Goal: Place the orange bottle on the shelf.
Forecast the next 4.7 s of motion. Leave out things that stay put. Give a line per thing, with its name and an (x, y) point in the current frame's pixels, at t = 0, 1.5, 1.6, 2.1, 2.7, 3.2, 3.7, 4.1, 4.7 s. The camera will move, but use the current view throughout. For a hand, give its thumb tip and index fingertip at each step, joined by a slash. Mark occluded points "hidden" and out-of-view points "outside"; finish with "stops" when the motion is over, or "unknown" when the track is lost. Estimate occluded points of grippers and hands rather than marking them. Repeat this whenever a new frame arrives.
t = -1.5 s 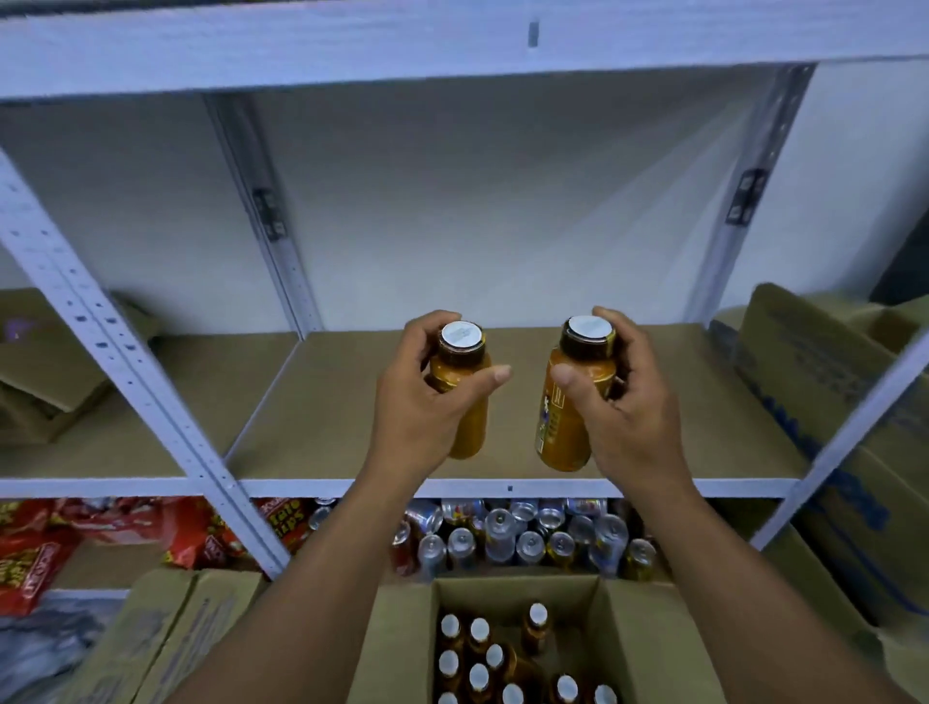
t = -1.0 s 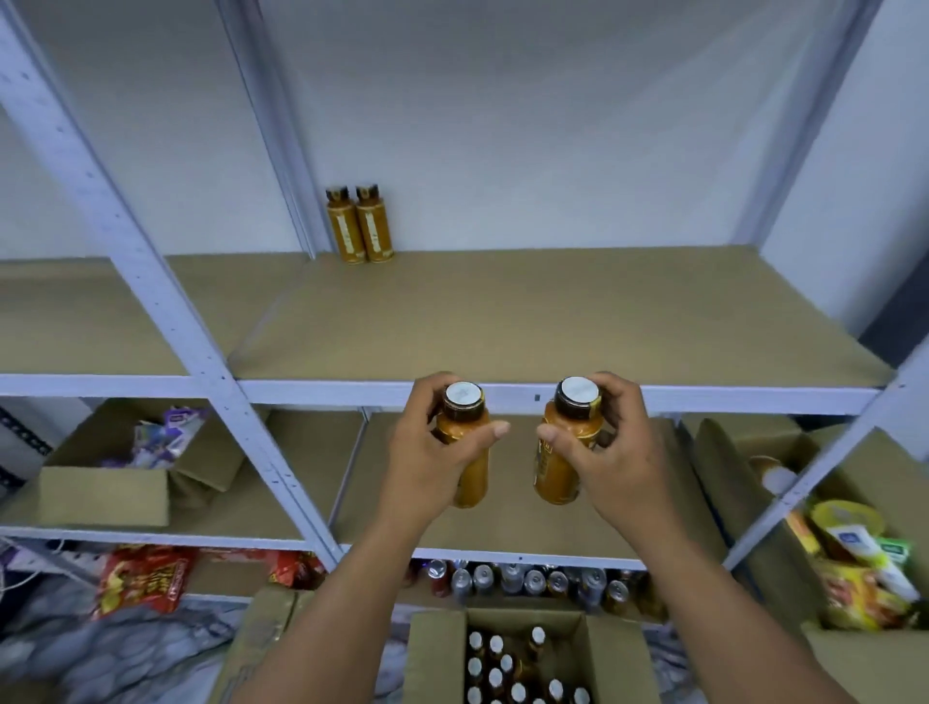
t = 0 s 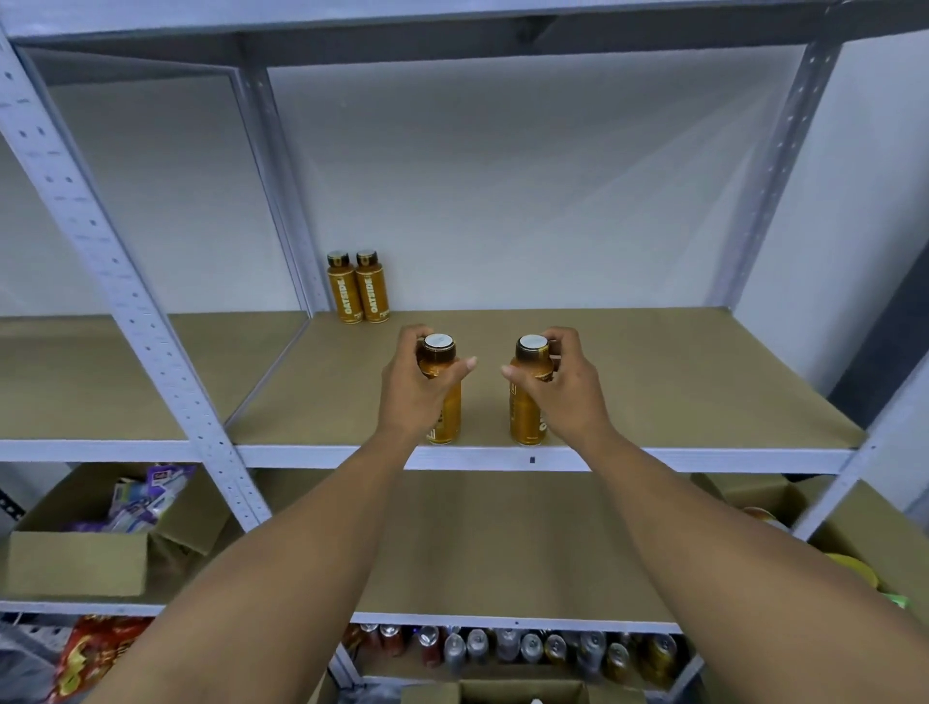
orange Oatside bottle: (441, 389) (445, 367) stops
orange Oatside bottle: (530, 389) (498, 361) (498, 362) (499, 361) (498, 361) (498, 362) (499, 361) (500, 363) (492, 364)
left hand: (474, 359)/(438, 337) (465, 395)/(425, 354) (469, 392)/(418, 350) (464, 391)/(413, 348) (468, 395)/(419, 348) (465, 398)/(419, 350) (465, 398)/(422, 342) stops
right hand: (502, 367)/(539, 336) (480, 381)/(526, 339) (485, 384)/(526, 340) (488, 392)/(522, 345) (487, 392)/(521, 346) (485, 392)/(520, 347) (482, 390)/(520, 345) (484, 394)/(518, 347) (477, 398)/(508, 350)

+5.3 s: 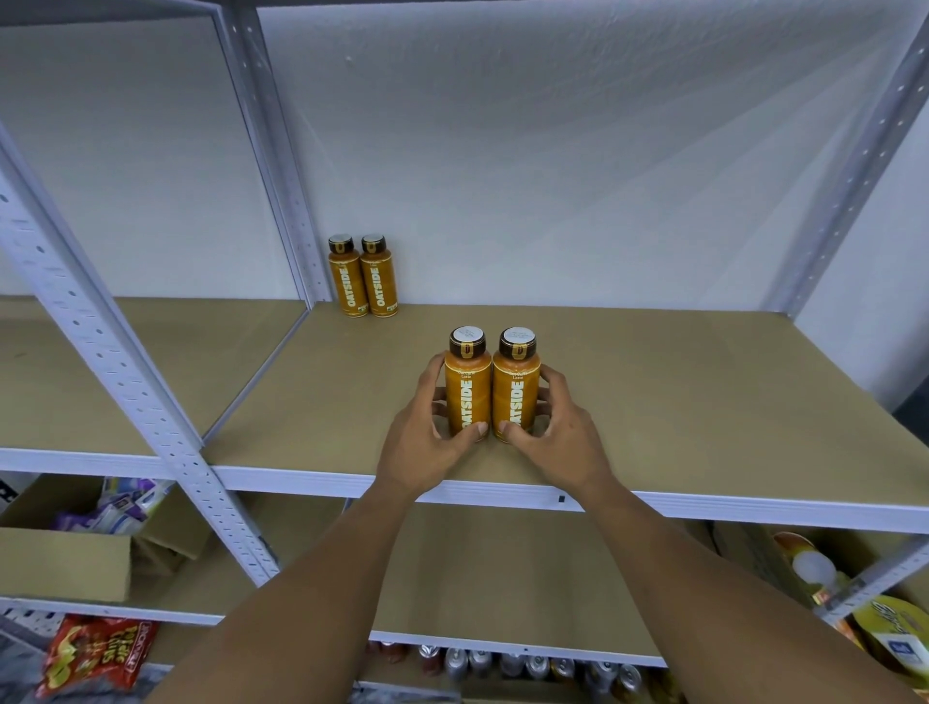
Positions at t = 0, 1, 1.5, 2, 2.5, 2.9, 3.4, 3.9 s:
orange Oatside bottle: (467, 382) (468, 385) (478, 386) (470, 344) (460, 297) (459, 287) stops
orange Oatside bottle: (515, 382) (516, 384) (523, 385) (509, 345) (494, 299) (492, 287) stops
left hand: (488, 422)/(440, 352) (485, 381)/(461, 316) (478, 388)/(460, 319) (476, 341)/(458, 283) (469, 293)/(454, 242) (466, 283)/(452, 235) stops
right hand: (498, 422)/(534, 364) (502, 388)/(535, 321) (500, 384)/(524, 322) (490, 339)/(512, 285) (485, 290)/(502, 245) (484, 279)/(500, 236) stops

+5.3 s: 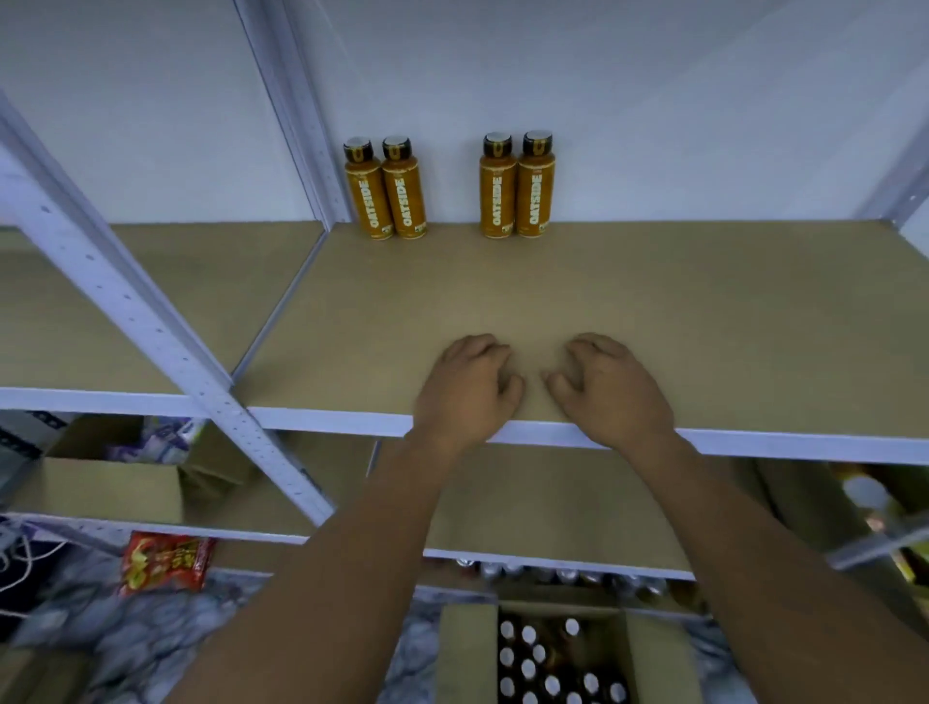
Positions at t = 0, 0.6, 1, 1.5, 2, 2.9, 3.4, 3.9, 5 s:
orange Oatside bottle: (528, 639) (528, 639) (528, 639) (528, 639) (528, 639) (535, 637) (537, 629) (540, 643) (571, 623)
orange Oatside bottle: (570, 634) (570, 634) (570, 634) (570, 634) (570, 634) (570, 639) (580, 642) (596, 656) (627, 639)
left hand: (516, 375)/(502, 365) (538, 565)/(528, 530) (554, 666)/(548, 642) (538, 687)/(538, 669) (539, 646)/(534, 624) (539, 642)/(535, 628) (542, 629)/(533, 609) (550, 633)/(541, 612) (594, 631)/(569, 578)
right hand: (554, 379)/(574, 358) (593, 568)/(601, 538) (631, 671)/(634, 639) (598, 698)/(603, 679) (573, 651)/(579, 632) (564, 643)/(571, 625) (573, 642)/(584, 627) (592, 637)/(601, 618) (612, 621)/(636, 576)

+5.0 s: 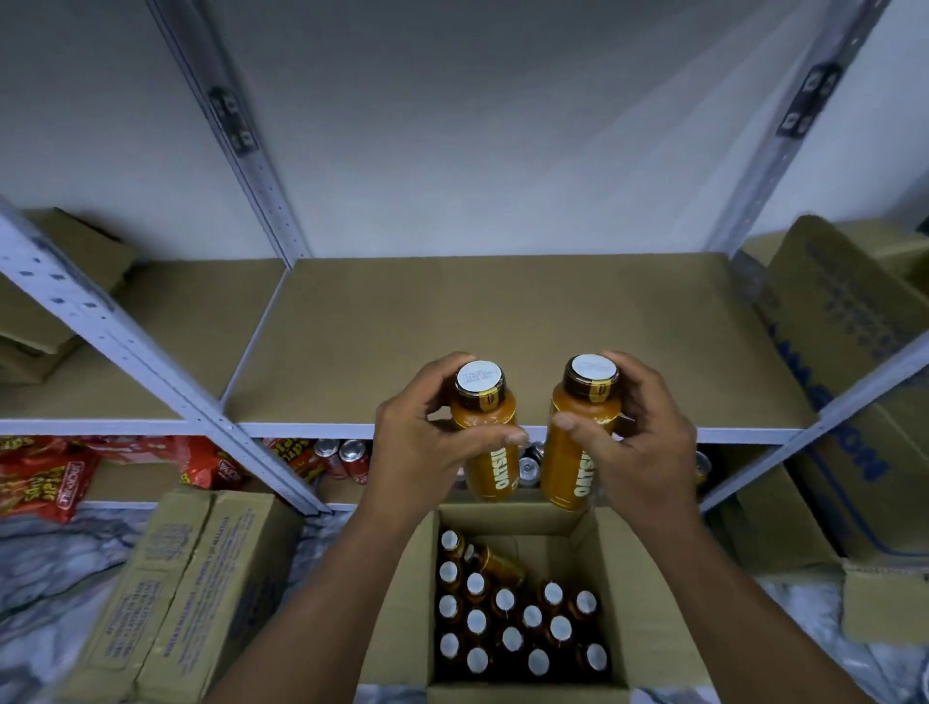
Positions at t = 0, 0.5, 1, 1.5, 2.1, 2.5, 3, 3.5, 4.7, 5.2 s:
orange Oatside bottle: (486, 431) hidden hidden hidden outside outside outside outside outside outside
orange Oatside bottle: (579, 433) hidden hidden outside outside outside outside outside outside outside

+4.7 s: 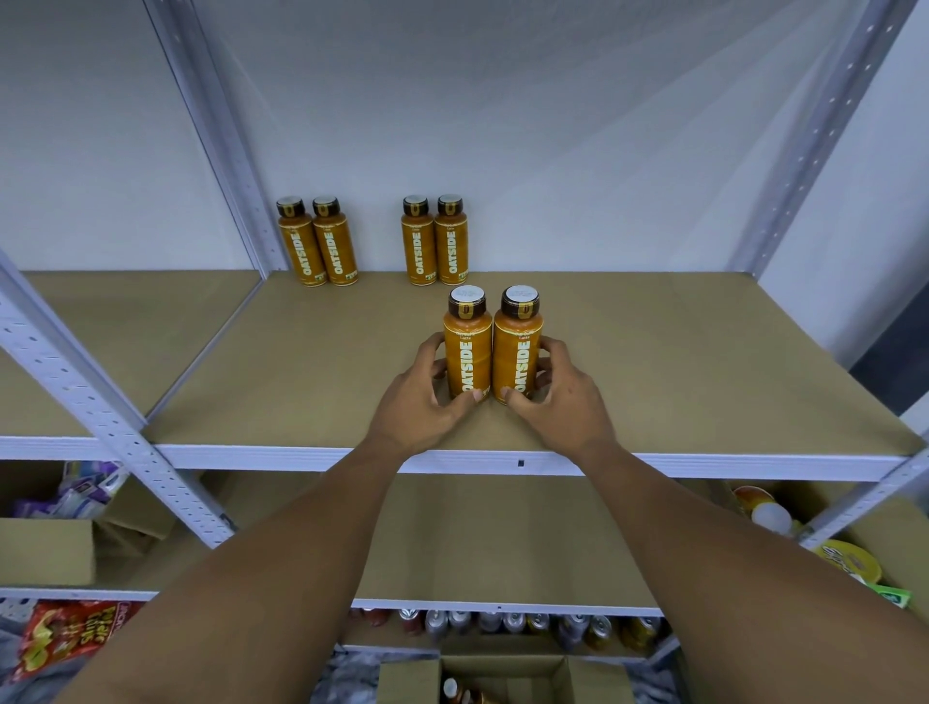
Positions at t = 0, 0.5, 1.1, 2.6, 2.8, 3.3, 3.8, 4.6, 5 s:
orange Oatside bottle: (467, 344) (468, 344) (468, 347) (538, 253) (538, 250) stops
orange Oatside bottle: (517, 344) (517, 344) (515, 346) (573, 254) (572, 250) stops
left hand: (485, 389)/(442, 330) (487, 391)/(442, 329) (482, 346)/(458, 277) (552, 247)/(536, 199) (551, 243)/(536, 195) (551, 239)/(535, 193) (552, 238)/(536, 192) (552, 289)/(518, 248) (537, 387)/(527, 369)
right hand: (501, 386)/(536, 340) (501, 384)/(540, 336) (504, 343)/(532, 278) (574, 244)/(595, 203) (574, 241)/(593, 200) (573, 236)/(593, 196) (572, 235)/(593, 195) (577, 291)/(608, 258) (576, 392)/(588, 375)

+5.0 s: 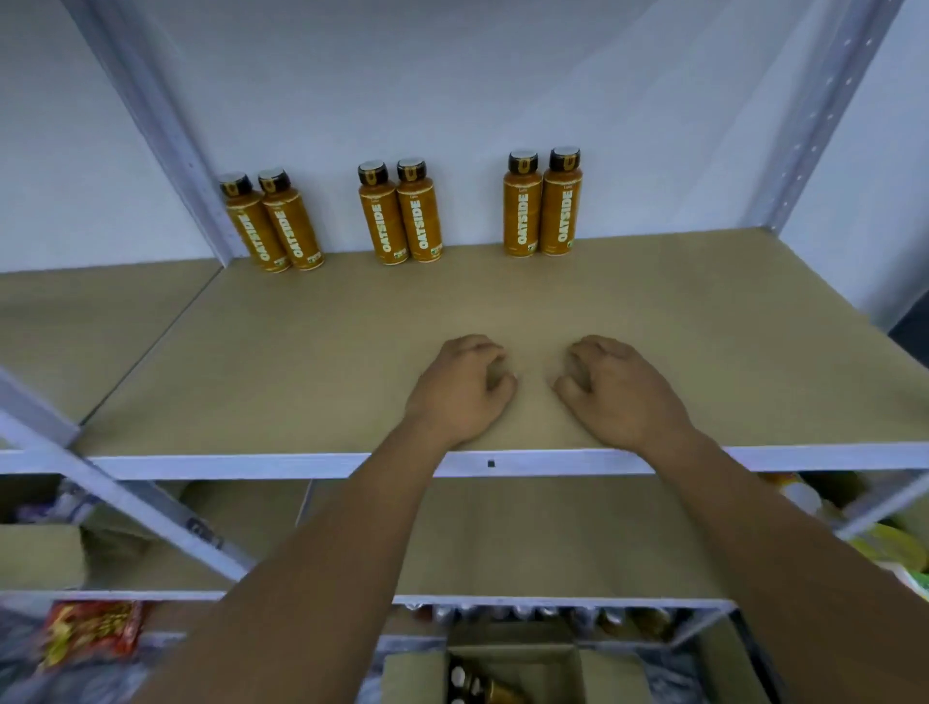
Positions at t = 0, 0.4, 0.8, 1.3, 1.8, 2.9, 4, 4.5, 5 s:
orange Oatside bottle: hidden outside outside outside outside outside outside (483, 703) outside
orange Oatside bottle: hidden outside outside outside outside (539, 701) outside (557, 687) outside
left hand: (512, 373)/(502, 352) (478, 563)/(475, 523) (448, 685)/(452, 662) outside outside (509, 702)/(498, 684) (503, 685)/(492, 657) (509, 674)/(485, 633) (485, 690)/(434, 601)
right hand: (558, 377)/(573, 356) (538, 545)/(547, 504) (530, 670)/(535, 651) outside outside (537, 699)/(547, 677) (537, 681)/(550, 657) (536, 672)/(564, 638) outside/(584, 640)

